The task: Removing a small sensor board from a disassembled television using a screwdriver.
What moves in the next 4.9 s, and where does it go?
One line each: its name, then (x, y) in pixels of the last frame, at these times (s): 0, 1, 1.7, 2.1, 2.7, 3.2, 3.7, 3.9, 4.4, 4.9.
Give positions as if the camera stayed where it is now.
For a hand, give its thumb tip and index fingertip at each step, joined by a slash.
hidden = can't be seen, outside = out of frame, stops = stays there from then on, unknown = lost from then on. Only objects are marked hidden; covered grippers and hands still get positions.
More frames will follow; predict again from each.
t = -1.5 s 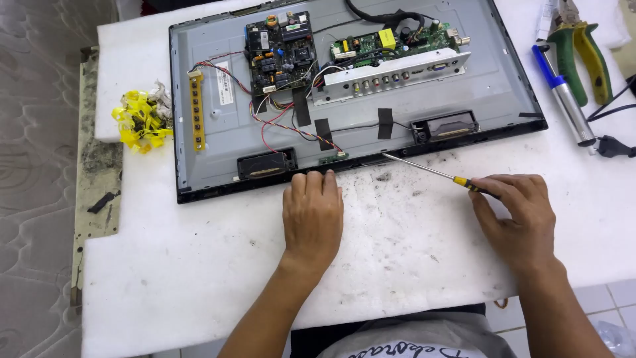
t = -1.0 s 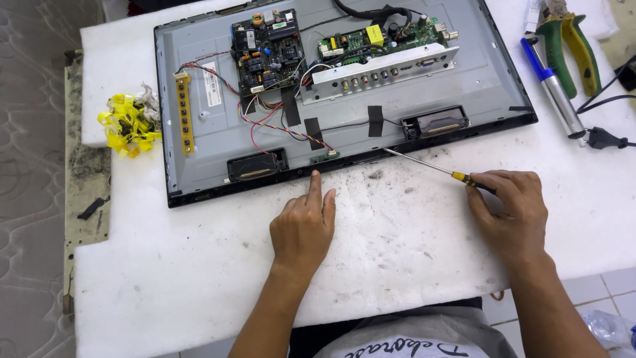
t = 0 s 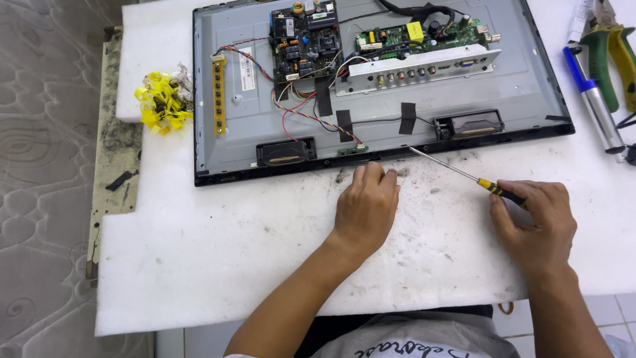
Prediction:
yellow and black screwdriver: (484, 183) (443, 198) (439, 205) stops
left hand: (395, 187)/(390, 182) (355, 168)/(359, 162) (362, 167)/(361, 165) (359, 169)/(362, 160) (350, 166)/(347, 165) (260, 170)/(273, 158) (292, 163)/(271, 138) (292, 161)/(271, 139) (287, 177)/(251, 141) (237, 185)/(184, 173)
right hand: (496, 193)/(503, 184) (462, 210)/(455, 194) (458, 141)/(465, 111) (461, 134)/(466, 103) (362, 162)/(361, 144) (374, 165)/(376, 165) (382, 160)/(383, 159) (383, 158)/(382, 157) (424, 161)/(419, 157) (563, 141)/(586, 115)

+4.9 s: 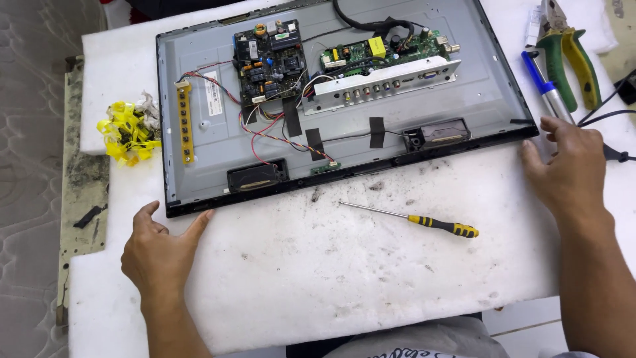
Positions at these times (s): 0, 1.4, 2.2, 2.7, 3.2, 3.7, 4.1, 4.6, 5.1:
left hand: (208, 213)/(152, 206) (203, 214)/(156, 204) (374, 238)/(336, 179) (383, 235)/(373, 187) (316, 228)/(314, 227) (136, 249)/(134, 242) (121, 245)/(120, 234) (146, 131)/(157, 154) (124, 129)/(162, 152)
right hand: (525, 144)/(543, 119) (531, 138)/(539, 130) (379, 237)/(377, 229) (391, 235)/(387, 230) (368, 243)/(355, 222) (400, 228)/(393, 204) (419, 227)/(412, 196) (495, 51)/(520, 41) (488, 60)/(507, 51)

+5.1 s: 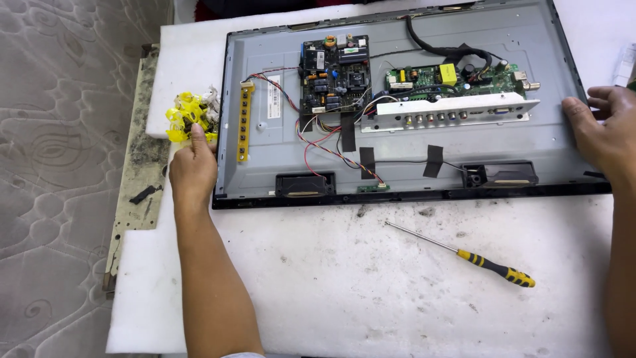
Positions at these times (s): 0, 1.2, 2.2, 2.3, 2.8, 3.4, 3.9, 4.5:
disassembled flat-screen television: (404, 115) (389, 114) (396, 117) stops
left hand: (194, 124)/(220, 148) (179, 142)/(217, 149) (183, 151)/(212, 152) (185, 150)/(213, 152) (195, 145)/(211, 155) (244, 149)/(222, 153) (422, 208)/(420, 165) (438, 178)/(455, 171)
right hand: (568, 99)/(592, 91) outside/(617, 95) (582, 79)/(587, 88) (585, 78)/(585, 88) (585, 79)/(583, 86) (585, 192)/(605, 156) (571, 199)/(595, 161) (569, 201)/(613, 157)

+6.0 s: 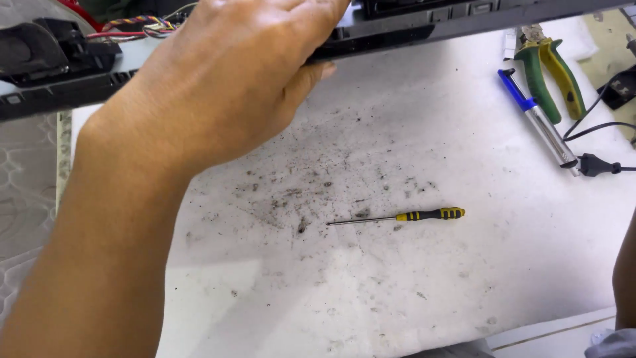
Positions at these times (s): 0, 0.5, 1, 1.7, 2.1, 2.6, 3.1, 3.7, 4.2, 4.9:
yellow and black screwdriver: (400, 218) (400, 218) (400, 218) hidden hidden (452, 228) (502, 185) (538, 191) (504, 201) (475, 230)
disassembled flat-screen television: (318, 25) (328, 14) (316, 61) (308, 132) (309, 129) (304, 120) (303, 116) (313, 120) (299, 124) (301, 132)
left hand: (321, 71)/(340, 11) (316, 64)/(317, 26) (323, 120)/(356, 51) (343, 199)/(369, 185) (356, 191)/(379, 174) (360, 176)/(374, 170) (365, 181)/(377, 169) (249, 171)/(208, 146) (173, 221)/(148, 214) (96, 291)/(86, 281)

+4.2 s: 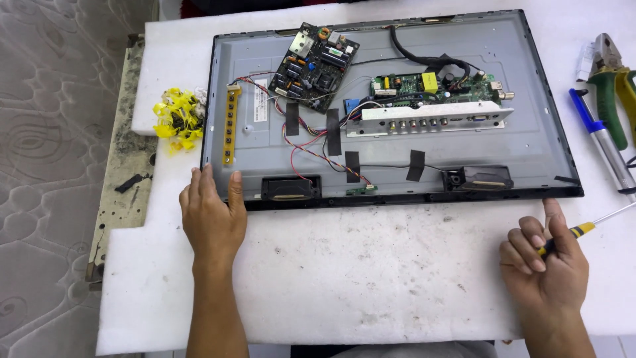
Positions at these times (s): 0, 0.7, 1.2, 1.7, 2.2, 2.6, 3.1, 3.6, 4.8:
yellow and black screwdriver: (586, 228) (540, 251) (472, 227) (440, 241) (447, 233) (441, 232) (446, 235) (442, 251) (434, 242)
left hand: (236, 177)/(208, 166) (150, 226)/(143, 215) (172, 228)/(172, 226) (343, 166)/(339, 161) (378, 175)/(386, 168) (374, 174)/(383, 168) (379, 180)/(385, 175) (382, 189)/(386, 186) (371, 177)/(382, 173)
right hand: (552, 218)/(550, 192) (559, 214)/(546, 199) (485, 235)/(475, 223) (443, 252)/(451, 233) (444, 245)/(450, 231) (440, 245)/(447, 230) (440, 248)/(445, 230) (440, 272)/(442, 252) (432, 267)/(431, 241)

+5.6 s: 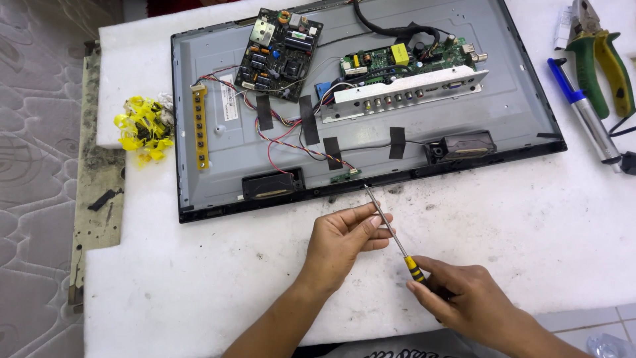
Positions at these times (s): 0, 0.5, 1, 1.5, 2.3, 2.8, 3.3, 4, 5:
yellow and black screwdriver: (409, 262) (402, 258) (398, 255) (397, 255) (397, 255) (394, 256) (392, 256) (385, 260) (397, 254)
left hand: (380, 220)/(382, 204) (381, 220)/(379, 204) (378, 217)/(383, 204) (381, 215)/(382, 204) (383, 208)/(383, 208) (384, 202)/(384, 214) (380, 200)/(384, 209) (377, 198)/(382, 208) (376, 213)/(379, 209)
right hand: (412, 290)/(408, 260) (405, 290)/(401, 257) (399, 286)/(398, 257) (401, 278)/(389, 256) (407, 280)/(397, 253) (404, 279)/(380, 263) (404, 281)/(381, 297) (380, 258)/(367, 266) (379, 229)/(382, 255)

